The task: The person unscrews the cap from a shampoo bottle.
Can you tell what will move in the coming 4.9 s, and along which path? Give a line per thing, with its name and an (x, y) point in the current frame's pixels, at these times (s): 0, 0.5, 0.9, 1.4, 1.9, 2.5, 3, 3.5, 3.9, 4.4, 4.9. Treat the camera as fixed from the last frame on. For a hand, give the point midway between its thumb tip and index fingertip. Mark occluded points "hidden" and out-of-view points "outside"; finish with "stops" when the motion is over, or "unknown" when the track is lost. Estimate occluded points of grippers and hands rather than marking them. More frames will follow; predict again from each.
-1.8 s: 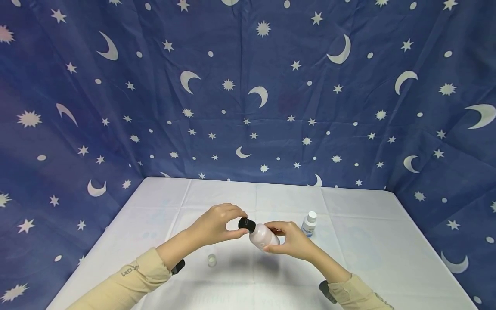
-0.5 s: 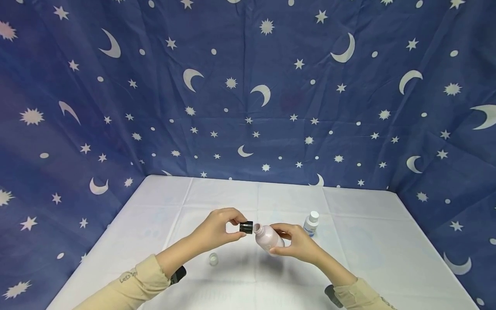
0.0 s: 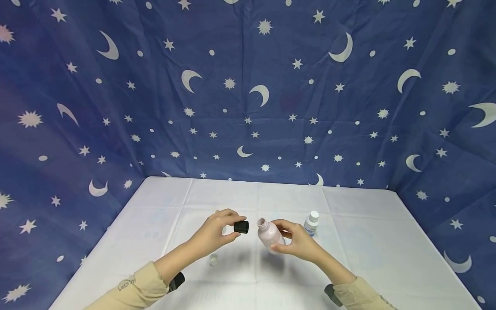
pale pink bottle: (270, 235) (273, 229) (274, 225) (271, 220) (268, 217) (266, 220) stops
black bottle cap: (241, 227) (240, 227) (243, 231) (246, 235) (251, 254) (261, 262) (268, 262) (268, 262) (267, 262) (266, 261) (265, 258)
left hand: (243, 226) (241, 226) (244, 233) (247, 237) (252, 256) (263, 265) (269, 266) (269, 265) (268, 265) (266, 264) (264, 262)
right hand: (269, 236) (272, 229) (272, 224) (269, 218) (267, 215) (265, 217) stops

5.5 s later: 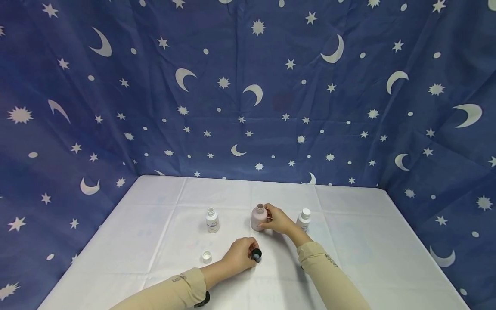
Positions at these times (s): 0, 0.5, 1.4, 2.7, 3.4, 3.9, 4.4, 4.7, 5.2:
left hand: (256, 258) (255, 256) (251, 254) (257, 238) (272, 234) (279, 231) (293, 222) (295, 215) (306, 208)
right hand: (259, 217) (260, 220) (267, 223) (278, 242) (298, 245) (310, 240) (316, 234) (318, 231) (317, 223)

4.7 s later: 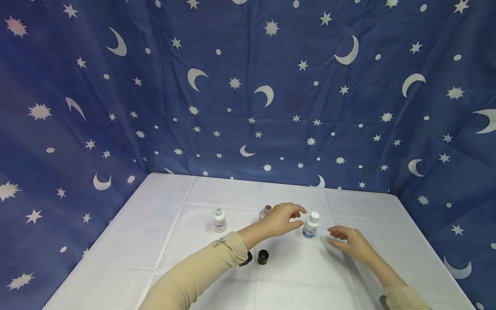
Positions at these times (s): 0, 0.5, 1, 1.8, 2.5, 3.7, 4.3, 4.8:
left hand: (304, 218) (315, 211) (317, 212) (317, 218) (316, 218) (314, 212) (314, 211) (305, 217)
right hand: (326, 235) (326, 227) (323, 227) (314, 227) (308, 227) (308, 223) (311, 223) (304, 228)

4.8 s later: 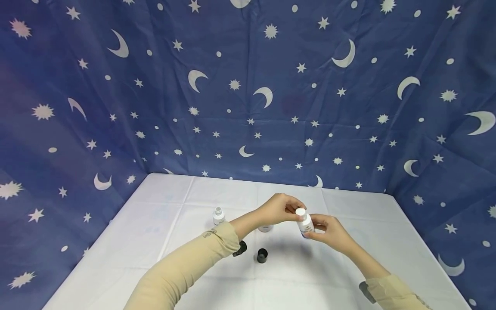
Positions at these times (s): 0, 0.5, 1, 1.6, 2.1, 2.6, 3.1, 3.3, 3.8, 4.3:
white capped bottle with blue label: (305, 224) (299, 230) (291, 235) (281, 247) (280, 245) (282, 241) (282, 239) (282, 239) (279, 243) (275, 231)
left hand: (304, 216) (294, 222) (287, 226) (276, 242) (273, 239) (275, 236) (275, 234) (275, 234) (274, 240) (273, 226)
right hand: (302, 227) (296, 232) (289, 238) (278, 251) (276, 247) (278, 243) (279, 241) (278, 241) (276, 244) (274, 234)

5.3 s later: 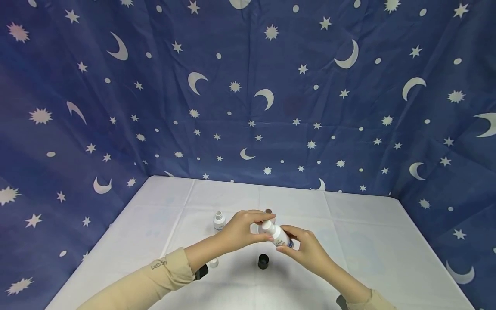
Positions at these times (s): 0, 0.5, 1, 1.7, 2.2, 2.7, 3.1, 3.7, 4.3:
left hand: (273, 228) (266, 230) (265, 232) (261, 234) (268, 221) (267, 224) (266, 231) (261, 232) (266, 226)

